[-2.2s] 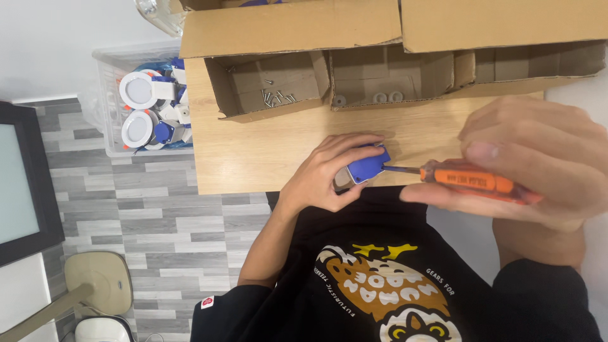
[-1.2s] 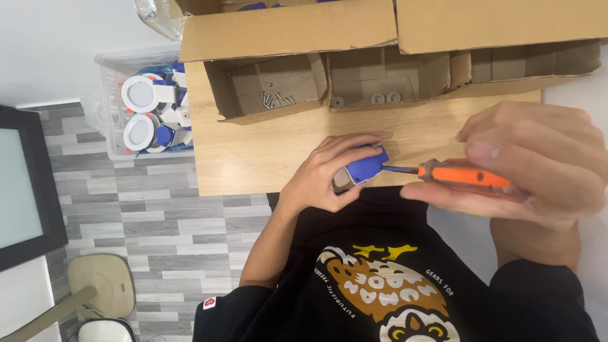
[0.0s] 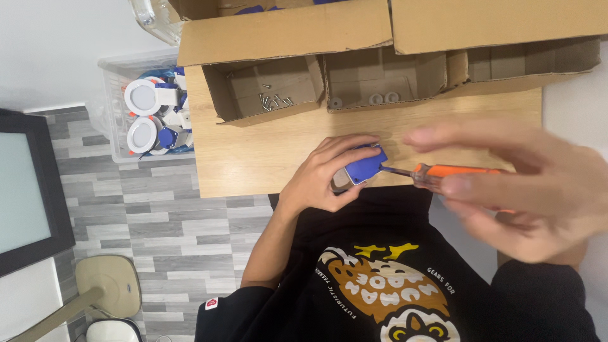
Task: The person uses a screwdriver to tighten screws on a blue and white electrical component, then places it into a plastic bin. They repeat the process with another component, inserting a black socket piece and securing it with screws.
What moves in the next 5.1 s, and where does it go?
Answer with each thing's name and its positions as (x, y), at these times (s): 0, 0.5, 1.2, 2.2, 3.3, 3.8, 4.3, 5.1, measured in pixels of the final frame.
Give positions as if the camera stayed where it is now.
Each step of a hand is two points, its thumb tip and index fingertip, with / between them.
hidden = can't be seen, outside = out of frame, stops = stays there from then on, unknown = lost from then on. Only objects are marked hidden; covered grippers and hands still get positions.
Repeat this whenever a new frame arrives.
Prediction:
orange-handled screwdriver: (456, 181) (451, 180) (435, 187) (434, 198) (397, 107) (274, 84) (277, 84) (451, 116)
blue and white electrical socket: (362, 167) (362, 166) (362, 165) (362, 166) (360, 166) (358, 165) (357, 166) (349, 173)
left hand: (361, 181)/(377, 153) (364, 181)/(378, 158) (366, 180)/(377, 158) (366, 180)/(377, 158) (369, 187)/(370, 154) (363, 183)/(366, 152) (364, 184)/(365, 153) (302, 169)/(297, 155)
right hand: (451, 196)/(446, 185) (417, 188)/(447, 166) (443, 195)/(437, 181) (437, 196)/(426, 179) (415, 122)/(433, 82) (282, 95)/(294, 78) (291, 96)/(304, 71) (508, 124)/(502, 87)

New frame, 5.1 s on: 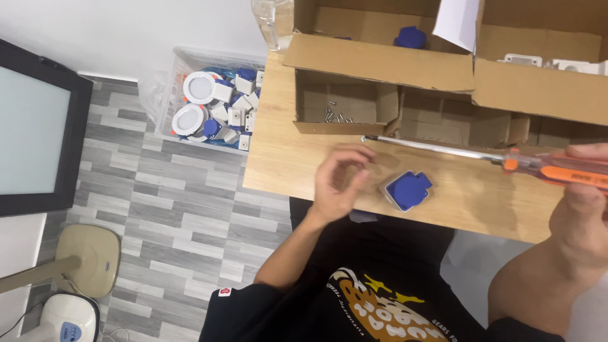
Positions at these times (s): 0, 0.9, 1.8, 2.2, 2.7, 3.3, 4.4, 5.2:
orange-handled screwdriver: (518, 162) (526, 200) (556, 234) (560, 230) (566, 209) (566, 201) (541, 210) (541, 212)
blue and white electrical socket: (408, 191) (408, 191) (414, 193) (417, 189) stops
small silver screw: (364, 139) (376, 173) (433, 214) (439, 207) (447, 193) (460, 189) (452, 190) (455, 191)
left hand: (371, 174)/(369, 161) (379, 178)/(379, 169) (411, 211)/(431, 197) (422, 207)/(431, 183) (410, 203)/(430, 177) (417, 204)/(428, 167) stops
right hand: (579, 177)/(570, 148) (591, 223)/(573, 185) outside/(596, 211) (580, 245)/(569, 202) (578, 223)/(569, 184) (562, 222)/outside (568, 220)/(512, 199) (554, 217)/(538, 208)

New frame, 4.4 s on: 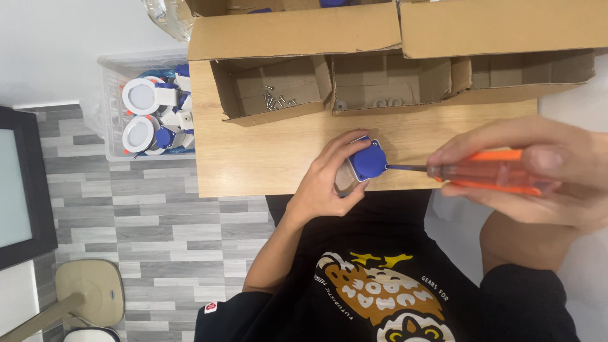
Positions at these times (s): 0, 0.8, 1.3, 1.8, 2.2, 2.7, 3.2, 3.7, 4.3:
right hand: (500, 178)/(448, 163) (486, 178)/(472, 169) (424, 186)/(506, 162) (444, 196)/(496, 165) (453, 206)/(460, 141) (432, 187)/(478, 166) (486, 190)/(453, 170) (484, 195)/(466, 176) (437, 191)/(499, 149)

